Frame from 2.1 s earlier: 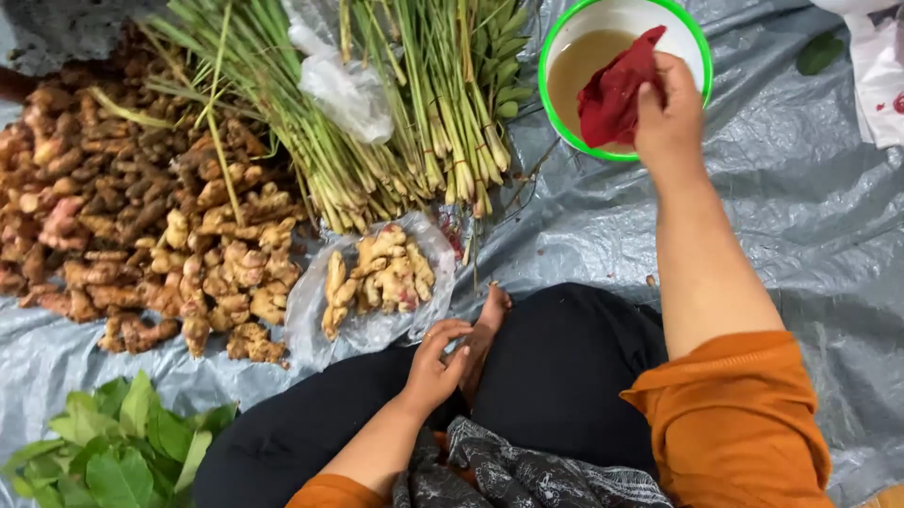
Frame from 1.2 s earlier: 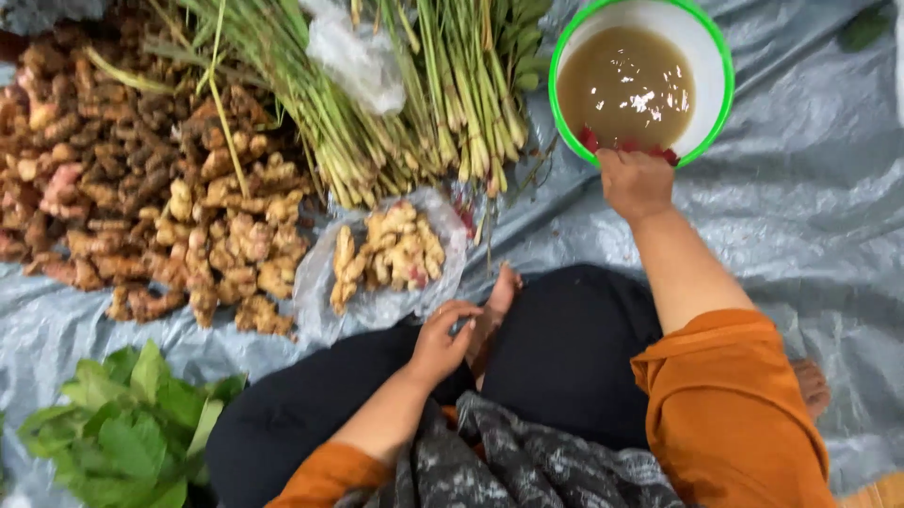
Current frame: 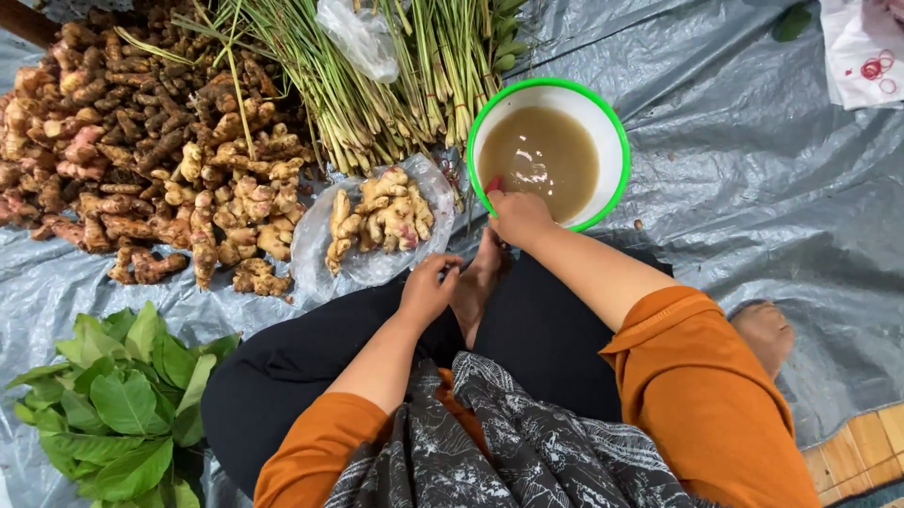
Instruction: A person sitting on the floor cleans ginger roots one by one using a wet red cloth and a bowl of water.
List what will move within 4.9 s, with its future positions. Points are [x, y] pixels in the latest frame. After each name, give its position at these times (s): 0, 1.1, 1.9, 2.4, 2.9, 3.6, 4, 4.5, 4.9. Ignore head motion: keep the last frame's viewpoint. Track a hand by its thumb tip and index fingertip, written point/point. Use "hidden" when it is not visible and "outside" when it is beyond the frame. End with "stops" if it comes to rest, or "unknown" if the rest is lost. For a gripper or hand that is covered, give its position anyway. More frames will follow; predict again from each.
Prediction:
red cloth: [494, 185] hidden hidden [543, 150] hidden hidden [529, 154] [530, 158] [535, 139]
left hand: [456, 270]/[461, 263] [513, 180]/[508, 179] [511, 174]/[507, 172] [515, 169]/[521, 143] [521, 173]/[511, 173] [510, 174]/[509, 174] [529, 155]/[509, 164] [536, 132]/[528, 133] [510, 99]/[511, 106]
right hand: [493, 218]/[497, 201] [536, 172]/[532, 173] [532, 168]/[531, 173] [532, 156]/[541, 140] [534, 144]/[544, 163] [541, 159]/[531, 152] [550, 138]/[555, 156] [538, 156]/[536, 147] [561, 150]/[548, 134]

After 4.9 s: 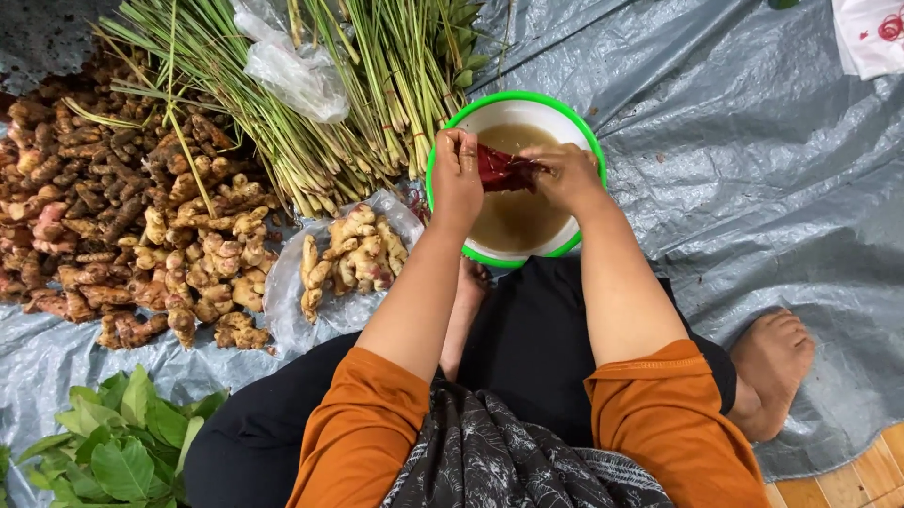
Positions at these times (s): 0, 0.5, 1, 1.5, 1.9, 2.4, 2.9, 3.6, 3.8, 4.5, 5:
red cloth: [504, 169] [512, 192] [506, 170] [548, 159] [521, 174] [510, 178] [520, 173] [538, 166] [519, 152] [518, 196] [515, 178]
left hand: [467, 138]/[470, 143] [493, 199]/[490, 187] [509, 180]/[500, 150] [514, 193]/[507, 186] [502, 202]/[490, 192] [490, 195]/[486, 185] [491, 212]/[491, 209] [533, 170]/[546, 141] [521, 137]/[524, 123] [495, 157]/[535, 188] [527, 182]/[529, 181]
right hand: [538, 173]/[522, 158] [525, 201]/[513, 183] [508, 195]/[517, 181] [570, 130]/[567, 139] [525, 206]/[531, 175] [509, 181]/[521, 189] [519, 193]/[519, 200] [512, 201]/[509, 156] [510, 189]/[524, 171] [530, 218]/[524, 192] [527, 177]/[527, 160]

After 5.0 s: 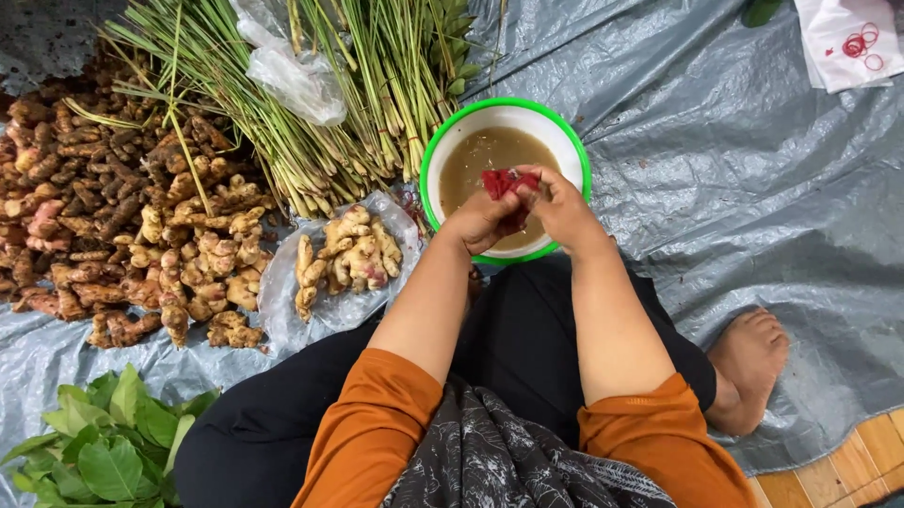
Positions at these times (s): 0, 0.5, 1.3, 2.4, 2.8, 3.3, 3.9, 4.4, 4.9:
red cloth: [508, 189] [496, 176] hidden hidden hidden hidden hidden [486, 166] [480, 197]
left hand: [520, 193]/[522, 192] [532, 219]/[533, 208] [511, 229]/[508, 222] [523, 218]/[522, 218] [520, 204]/[514, 204] [509, 188]/[502, 194] [498, 196]/[502, 204] [488, 195]/[470, 183] [479, 216]/[473, 192]
right hand: [519, 188]/[519, 172] [489, 169]/[487, 141] [519, 139]/[514, 171] [519, 132]/[496, 146] [503, 109]/[507, 149] [510, 131]/[514, 150] [510, 139]/[509, 152] [503, 139]/[507, 142] [506, 184]/[500, 171]

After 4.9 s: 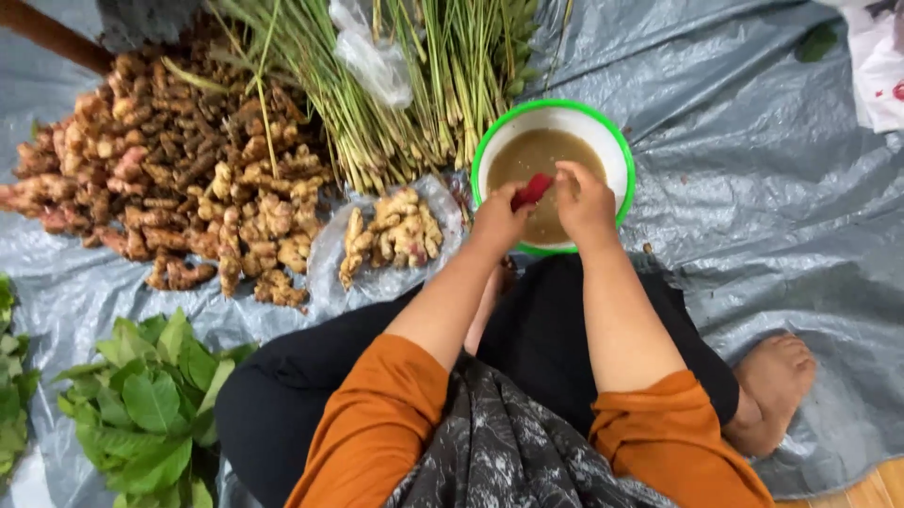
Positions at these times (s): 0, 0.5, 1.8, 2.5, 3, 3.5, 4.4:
red cloth: [533, 190] [594, 169] [348, 266] [341, 259] [359, 241] [343, 252] [373, 255]
left hand: [528, 210]/[526, 186] [559, 198]/[557, 180] [286, 268]/[296, 268] [308, 268]/[294, 247] [320, 245]/[327, 250] [275, 244]/[285, 237] [335, 267]/[314, 270]
right hand: [561, 181]/[557, 168] [581, 165]/[592, 149] [386, 233]/[392, 234] [372, 254]/[368, 247] [367, 229]/[382, 219] [379, 221]/[395, 188] [407, 247]/[398, 235]

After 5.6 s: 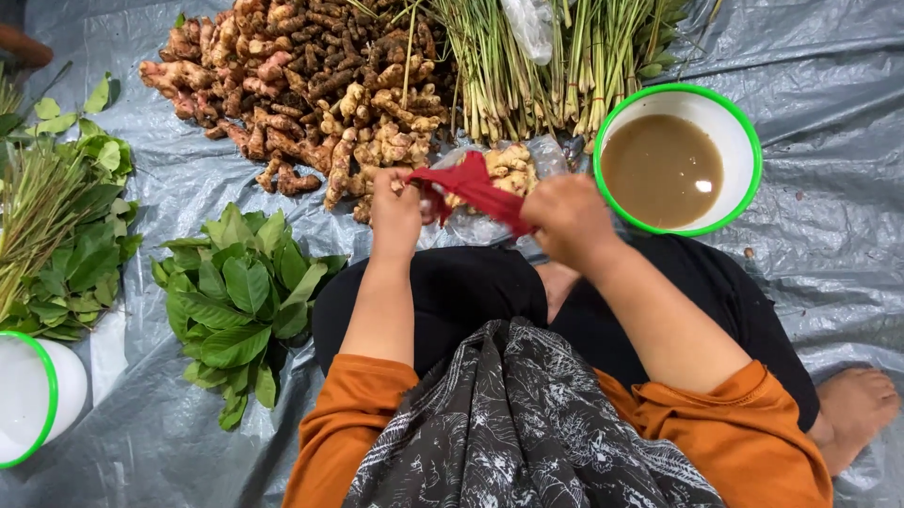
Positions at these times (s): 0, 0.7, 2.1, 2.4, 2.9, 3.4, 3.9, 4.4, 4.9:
red cloth: [473, 189] [483, 205] [566, 195] [571, 183] [578, 192] [591, 198] [609, 219] [634, 216] [619, 211]
white water bowl with green rim: [677, 159] [677, 159] [677, 159] [677, 159] [677, 159] [677, 159] [683, 176] [702, 172] [696, 178]
left hand: [414, 185]/[415, 174] [436, 193]/[437, 147] [523, 230]/[520, 208] [521, 227]/[524, 209] [386, 192]/[386, 187] [516, 227]/[521, 231] [597, 255]/[599, 238] [600, 220]/[604, 205] [554, 196]/[560, 180]
right hand: [527, 214]/[528, 222] [532, 173]/[521, 177] [584, 183]/[613, 138] [598, 182]/[621, 140] [639, 190]/[653, 153] [682, 248]/[692, 210] [755, 312]/[761, 273] [764, 289]/[761, 254] [677, 181]/[669, 147]

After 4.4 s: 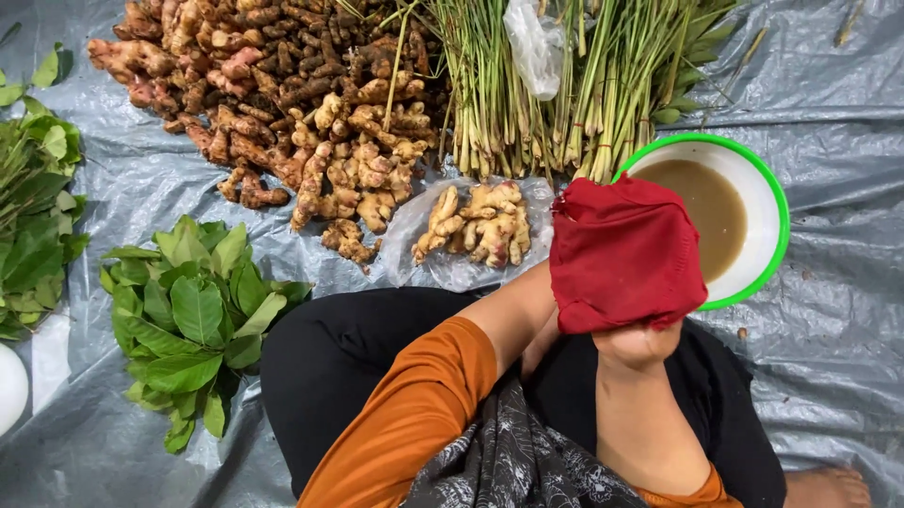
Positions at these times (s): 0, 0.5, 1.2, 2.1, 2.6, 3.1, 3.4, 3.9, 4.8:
red cloth: [624, 254] [608, 252] [577, 174] [472, 173] [447, 178] [451, 176] [448, 176] [477, 170] [482, 194]
white water bowl with green rim: [699, 220] [693, 224] [679, 194] stops
pale ginger root: [326, 111] [326, 111] [326, 111] [326, 111] [326, 111] [326, 111] [308, 87] [410, 167] [455, 201]
left hand: [589, 254]/[595, 238] [545, 225]/[552, 208] [338, 184]/[340, 179] [318, 112]/[304, 95] [306, 112]/[295, 100] [319, 111]/[309, 96] [309, 101]/[298, 95] [395, 177]/[394, 168] [454, 217]/[443, 208]
right hand: [743, 352]/[746, 315] [672, 232]/[669, 194] [567, 216]/[593, 177] [471, 182]/[469, 155] [463, 190]/[451, 177] [475, 168]/[458, 183] [467, 164]/[450, 174] [464, 172]/[452, 165] [486, 181]/[468, 188]

